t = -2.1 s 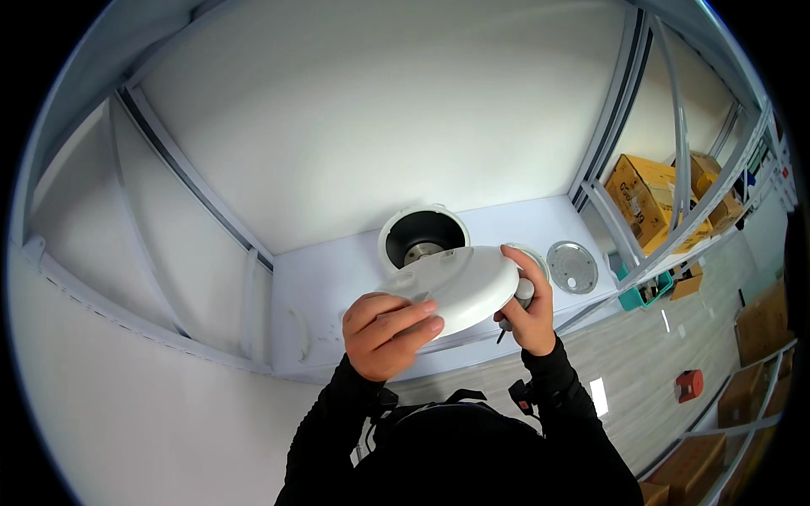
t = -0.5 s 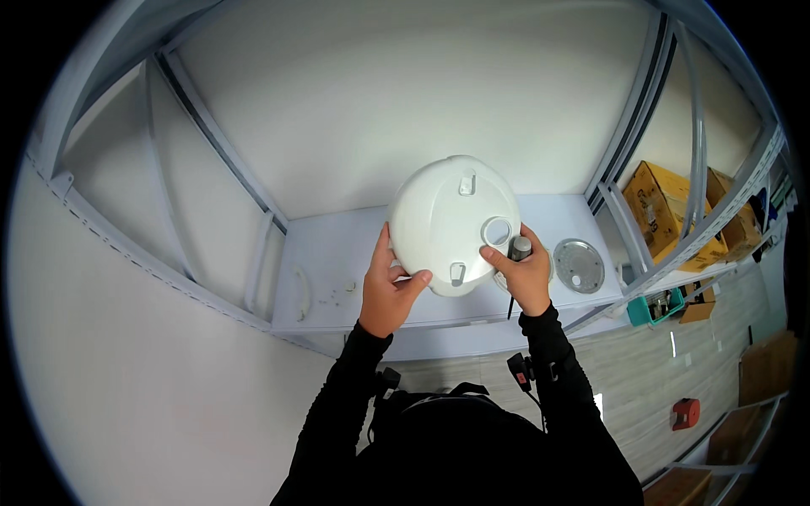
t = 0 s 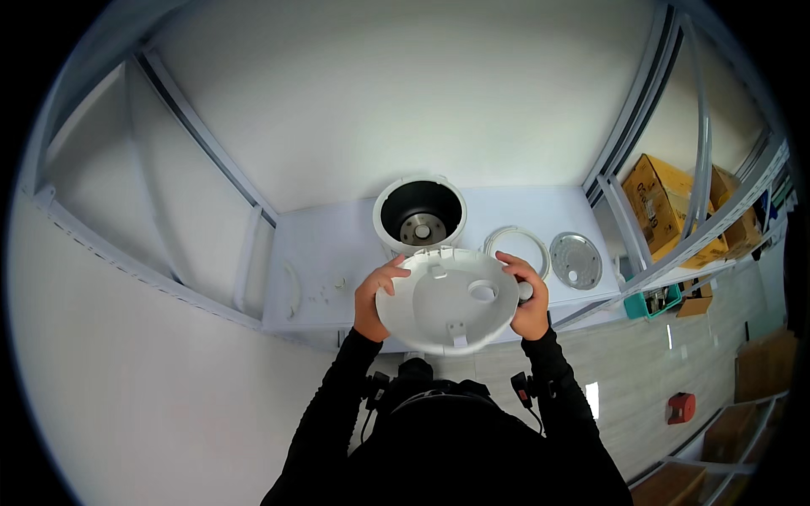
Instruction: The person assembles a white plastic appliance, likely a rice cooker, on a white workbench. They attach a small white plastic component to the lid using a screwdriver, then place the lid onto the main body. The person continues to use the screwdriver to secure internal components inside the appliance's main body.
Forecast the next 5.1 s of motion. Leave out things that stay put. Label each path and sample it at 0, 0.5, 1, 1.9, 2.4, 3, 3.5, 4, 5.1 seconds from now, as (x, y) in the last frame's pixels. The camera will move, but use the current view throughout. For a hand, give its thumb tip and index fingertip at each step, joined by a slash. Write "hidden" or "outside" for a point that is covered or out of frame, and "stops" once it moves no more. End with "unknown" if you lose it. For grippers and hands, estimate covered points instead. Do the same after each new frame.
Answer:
white rice cooker lid: (448, 301) (453, 303) (456, 294) (452, 287) (444, 275) (433, 226) (421, 196) (408, 186) (412, 191)
gray-handled screwdriver: (524, 292) (525, 289) (528, 276) (526, 271) (516, 267) (498, 248) (492, 232) (478, 226) (467, 223)
left hand: (415, 299)/(390, 290) (424, 306)/(399, 301) (424, 299)/(400, 297) (420, 294)/(397, 289) (418, 288)/(394, 278) (416, 262)/(401, 239) (413, 249)/(390, 221) (408, 237)/(381, 213) (410, 226)/(374, 210)
right hand: (491, 291)/(504, 268) (495, 291)/(504, 273) (496, 281)/(505, 257) (495, 276)/(503, 252) (490, 264)/(496, 243) (472, 242)/(485, 213) (465, 223)/(479, 194) (452, 222)/(465, 191) (451, 217)/(463, 202)

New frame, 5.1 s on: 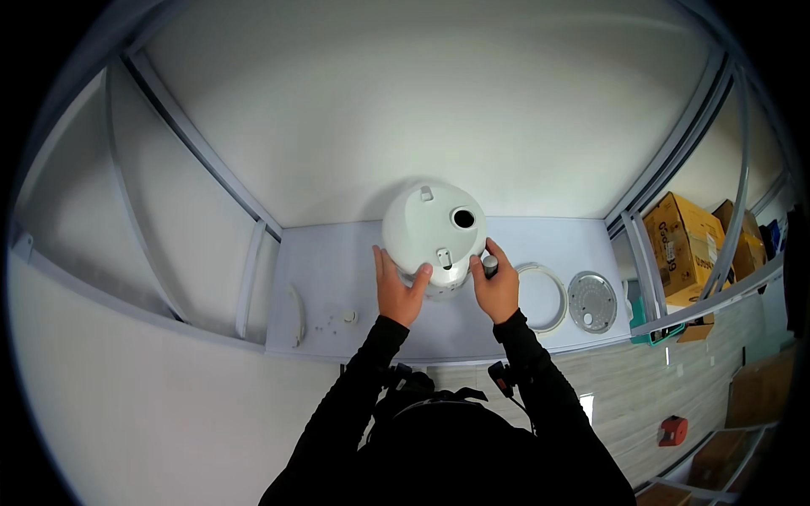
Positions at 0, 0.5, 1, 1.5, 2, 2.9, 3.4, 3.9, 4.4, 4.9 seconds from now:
white rice cooker lid: (434, 230) (434, 236) (436, 236) (452, 275) (452, 284) stops
white rice cooker body: (440, 290) (440, 290) (443, 288) (445, 327) (450, 334) (436, 326) stops
gray-handled screwdriver: (490, 267) (489, 266) (497, 267) (512, 304) (514, 316) (483, 375) (470, 398) (461, 399) (456, 385) (486, 367)
small white plastic hinge cover: hidden hidden hidden hidden hidden (388, 323) (390, 318) (388, 334) (417, 368) (453, 356)
left hand: (430, 268)/(390, 243) (428, 267)/(385, 246) (434, 283)/(387, 243) (423, 309)/(395, 270) (420, 312)/(397, 279) (379, 356)/(375, 339) (397, 343)/(399, 327) (383, 341)/(386, 335) (411, 372)/(412, 357) (443, 359)/(440, 347)
right hand: (473, 260)/(487, 242) (472, 259)/(486, 245) (476, 259)/(493, 242) (484, 308)/(507, 276) (487, 314)/(508, 282) (461, 365)/(467, 350) (448, 384)/(458, 371) (441, 386)/(453, 373) (433, 376)/(445, 365) (467, 358)/(476, 351)

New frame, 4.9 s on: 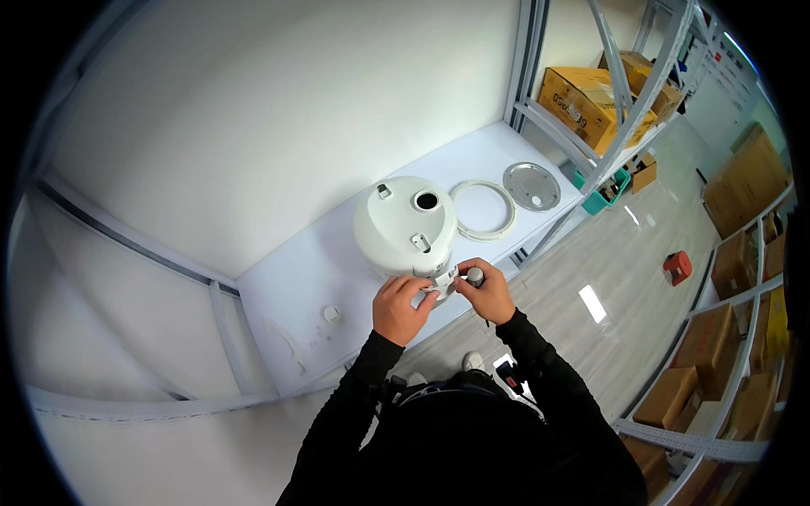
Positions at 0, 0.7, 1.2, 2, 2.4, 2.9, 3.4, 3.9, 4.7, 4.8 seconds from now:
gray-handled screwdriver: (476, 280) (463, 269) (462, 266) (462, 261) (465, 261) (459, 259) (461, 258) (469, 248) (380, 311) (378, 311)
small white plastic hinge cover: (442, 283) (430, 274) (431, 273) stops
left hand: (435, 293)/(426, 283) (426, 287)/(406, 282) (427, 286)/(406, 283) (434, 275)/(415, 247) (434, 274)/(415, 248) (435, 272)/(415, 249) (433, 270)/(416, 248) (392, 291)/(380, 282) (343, 341)/(333, 335) (341, 338)/(334, 334)
right hand: (455, 281)/(458, 272) (444, 275)/(448, 266) (444, 273)/(447, 264) (445, 270)/(450, 260) (447, 269)/(451, 257) (446, 266)/(435, 236) (446, 263)/(433, 237) (450, 256)/(447, 239) (390, 301)/(397, 290) (391, 301)/(398, 291)

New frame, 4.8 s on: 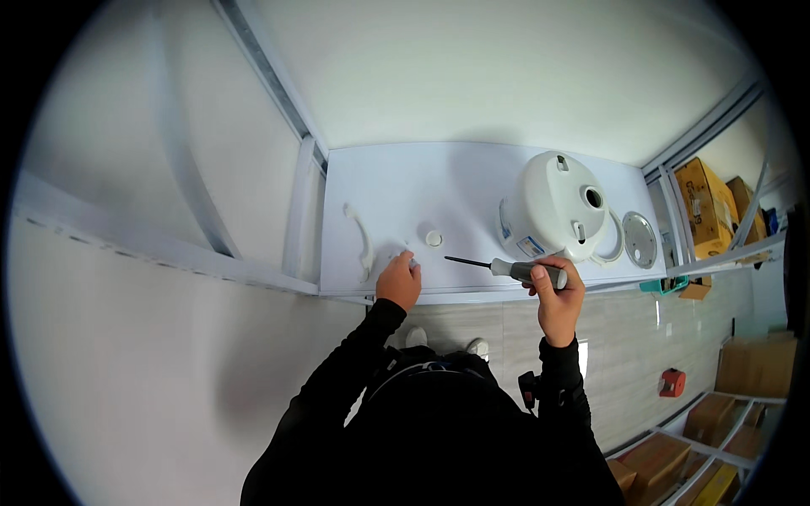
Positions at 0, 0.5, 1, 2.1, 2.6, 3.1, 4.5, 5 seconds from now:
gray-handled screwdriver: (510, 269) (500, 271) (513, 260) (529, 283) (583, 333) (581, 331) (568, 322) (568, 323)
small metal screw: hidden (433, 251) (440, 231) (469, 225) (552, 268) (561, 268) (568, 265) hidden
left hand: (416, 266)/(411, 258) (430, 249)/(432, 249) (432, 225)/(439, 224) (464, 221)/(469, 221) (547, 265)/(551, 264) (554, 275)/(554, 272) (557, 288)/(561, 282) (556, 288)/(557, 284)
right hand: (534, 269)/(538, 262) (528, 273)/(530, 266) (547, 265)/(545, 259) (537, 311)/(546, 283) (583, 356)/(590, 331) (578, 355)/(585, 330) (577, 338)/(565, 334) (569, 348)/(573, 338)

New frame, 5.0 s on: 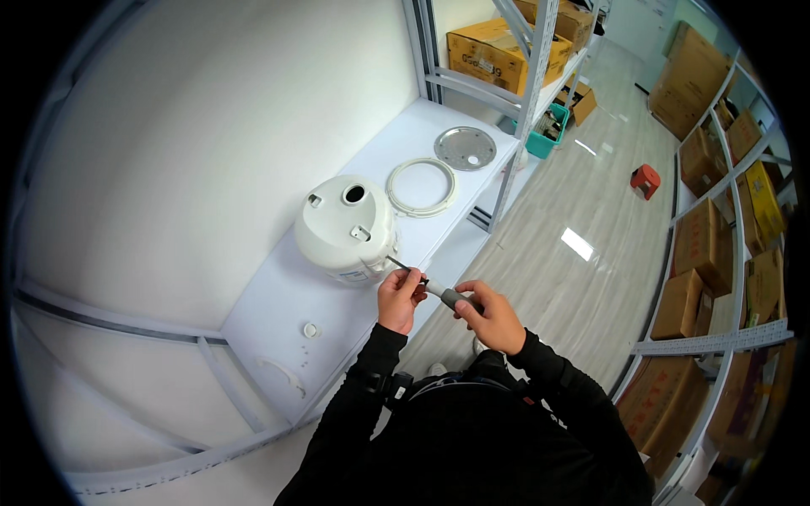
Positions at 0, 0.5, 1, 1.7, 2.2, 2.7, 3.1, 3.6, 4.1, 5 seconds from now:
left hand: (414, 273)/(415, 267) (417, 272)/(421, 270) (427, 282)/(425, 270) (435, 286)/(434, 271) stops

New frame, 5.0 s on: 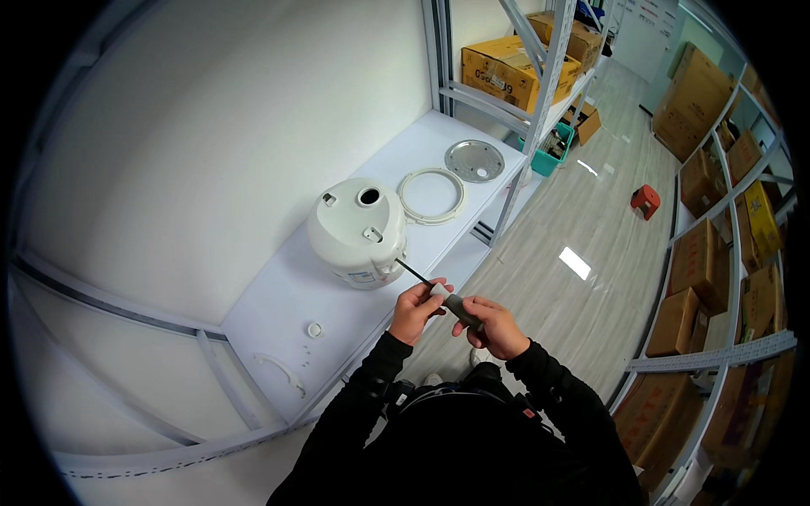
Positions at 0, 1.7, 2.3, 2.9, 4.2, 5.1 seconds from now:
gray-handled screwdriver: (445, 297) (451, 303) (470, 287) (423, 294) (317, 350) (365, 228)
curved white plastic handle: (282, 368) (282, 368) (282, 368) (282, 368) (271, 359) (315, 212)
left hand: (439, 294)/(443, 281) (445, 296)/(448, 283) (461, 277)/(463, 260) (377, 327)/(373, 323) (301, 371)/(292, 371) (356, 274)/(340, 255)
right hand: (465, 303)/(454, 306) (463, 329)/(462, 313) (488, 303)/(481, 284) (437, 315)/(438, 304) (321, 367)/(328, 356) (353, 257)/(349, 239)

